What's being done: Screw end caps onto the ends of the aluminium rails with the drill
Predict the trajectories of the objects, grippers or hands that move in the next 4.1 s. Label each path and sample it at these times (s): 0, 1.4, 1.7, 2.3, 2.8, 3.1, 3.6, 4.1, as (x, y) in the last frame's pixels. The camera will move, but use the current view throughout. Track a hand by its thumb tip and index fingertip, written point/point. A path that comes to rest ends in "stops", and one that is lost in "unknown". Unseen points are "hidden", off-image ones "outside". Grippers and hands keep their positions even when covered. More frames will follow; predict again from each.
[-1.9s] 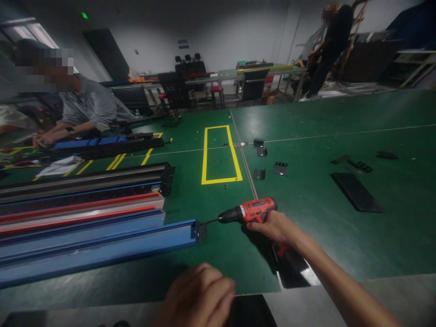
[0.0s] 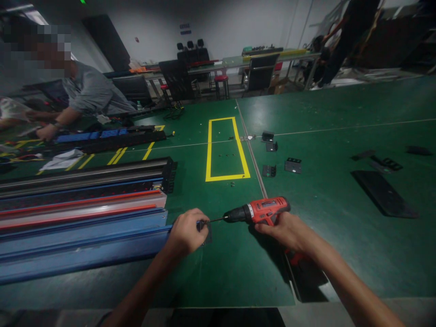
left hand: (203, 225)/(209, 224) (203, 223)/(207, 210) (167, 235)/(170, 220) (164, 231)/(167, 220) (164, 231)/(167, 218) (164, 230)/(162, 212) (162, 230)/(163, 213) (163, 230)/(165, 216)

